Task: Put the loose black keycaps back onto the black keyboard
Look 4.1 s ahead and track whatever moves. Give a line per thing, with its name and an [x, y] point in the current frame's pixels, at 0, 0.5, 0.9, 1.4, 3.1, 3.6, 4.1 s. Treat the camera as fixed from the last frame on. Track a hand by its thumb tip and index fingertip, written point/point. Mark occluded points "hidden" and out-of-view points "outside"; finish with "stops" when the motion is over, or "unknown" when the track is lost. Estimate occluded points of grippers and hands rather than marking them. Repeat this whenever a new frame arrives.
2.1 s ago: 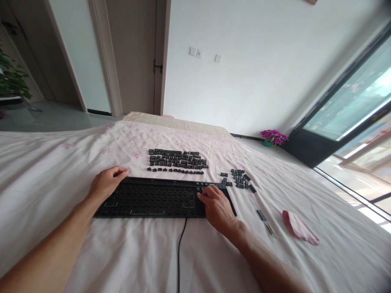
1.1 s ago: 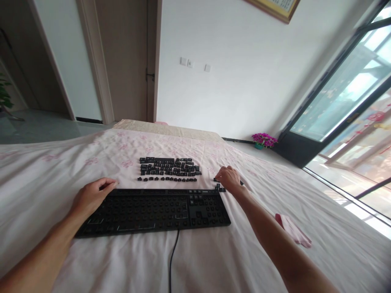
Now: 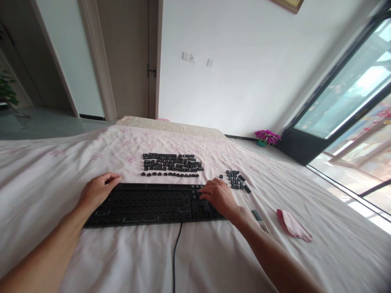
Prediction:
black keycap: [221, 177] [221, 177] [221, 177] [221, 177] [222, 175] [221, 175] [206, 193]
right hand: [200, 196]/[199, 194] [200, 196]/[199, 197] [202, 196]/[198, 197] [201, 197]/[199, 199] [224, 177]/[221, 176] [224, 175]/[222, 175] [209, 195]/[205, 194]

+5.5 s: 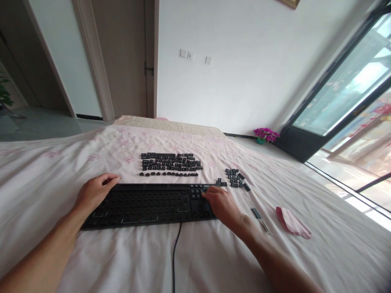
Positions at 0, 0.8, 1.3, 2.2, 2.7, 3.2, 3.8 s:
black keycap: [219, 180] [219, 180] [219, 180] [219, 179] [217, 177] [206, 198] [199, 206]
right hand: [208, 195]/[205, 202] [219, 197]/[209, 193] [230, 183]/[226, 179] [224, 181]/[220, 178] [222, 178]/[215, 176] [210, 199]/[204, 195] [205, 209]/[197, 209]

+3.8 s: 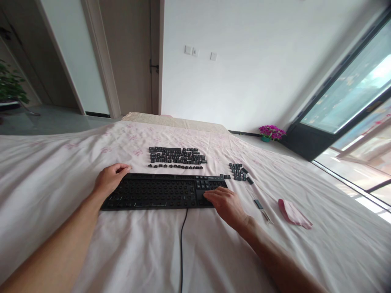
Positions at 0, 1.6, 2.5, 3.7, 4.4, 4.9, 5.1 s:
black keycap: [222, 176] [222, 175] [211, 183] [201, 200] stops
right hand: [210, 197]/[202, 197] [225, 174]/[223, 176] [214, 182]/[211, 182] [203, 201]/[200, 204] [205, 203]/[197, 204] [214, 206]/[198, 206] [223, 192]/[210, 191]

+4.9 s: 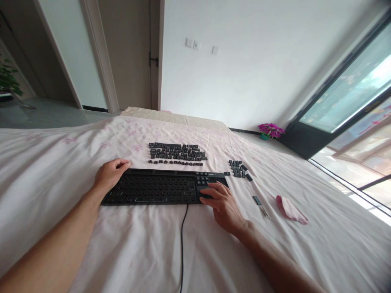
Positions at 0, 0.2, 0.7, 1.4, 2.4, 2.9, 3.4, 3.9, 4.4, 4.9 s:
black keycap: [225, 173] [225, 173] [226, 173] [225, 173] [207, 196] [208, 197] [208, 197] [209, 197] [209, 198] [207, 188]
left hand: [129, 164]/[128, 165] [129, 164]/[128, 165] [129, 165]/[127, 166] [129, 164]/[127, 165] [129, 164]/[127, 165] [129, 165]/[128, 165] [129, 165]/[127, 165] [129, 164]/[127, 165] [129, 165]/[127, 165] [130, 162]/[133, 153]
right hand: [214, 202]/[199, 202] [223, 189]/[211, 187] [229, 173]/[226, 174] [226, 173]/[226, 174] [208, 198]/[206, 197] [207, 197]/[205, 199] [208, 196]/[206, 198] [208, 197]/[207, 201] [215, 208]/[206, 206] [221, 189]/[226, 175]

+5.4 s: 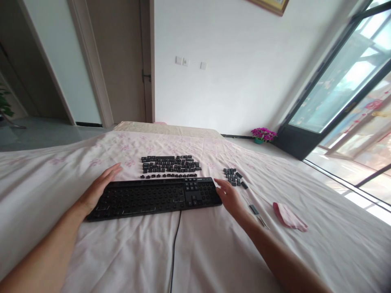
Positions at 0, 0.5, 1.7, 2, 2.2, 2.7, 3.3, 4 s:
black keycap: [222, 182] [222, 181] [199, 202] stops
right hand: [219, 188]/[215, 179] [223, 181]/[222, 184] [201, 201]/[198, 202] [201, 201]/[199, 204] [201, 201]/[200, 204] [206, 208]/[198, 201] [201, 201]/[200, 206] [204, 203]/[198, 204]

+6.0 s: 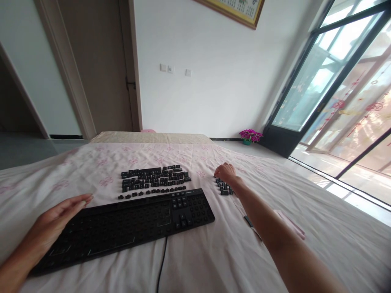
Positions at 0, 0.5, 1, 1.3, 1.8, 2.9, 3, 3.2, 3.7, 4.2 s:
black keycap: [216, 175] [211, 175] [189, 196] [189, 197] stops
black keycap: hidden hidden hidden hidden [218, 178] [218, 178] [218, 178] [219, 176] [217, 175] [211, 172]
right hand: [217, 176]/[216, 175] [212, 176]/[210, 175] [190, 197]/[188, 197] [190, 198]/[187, 199] [198, 199]/[186, 202] [222, 175]/[220, 176] [222, 175]/[220, 176] [222, 175]/[220, 175] [220, 176]/[219, 177] [214, 174]/[212, 175]

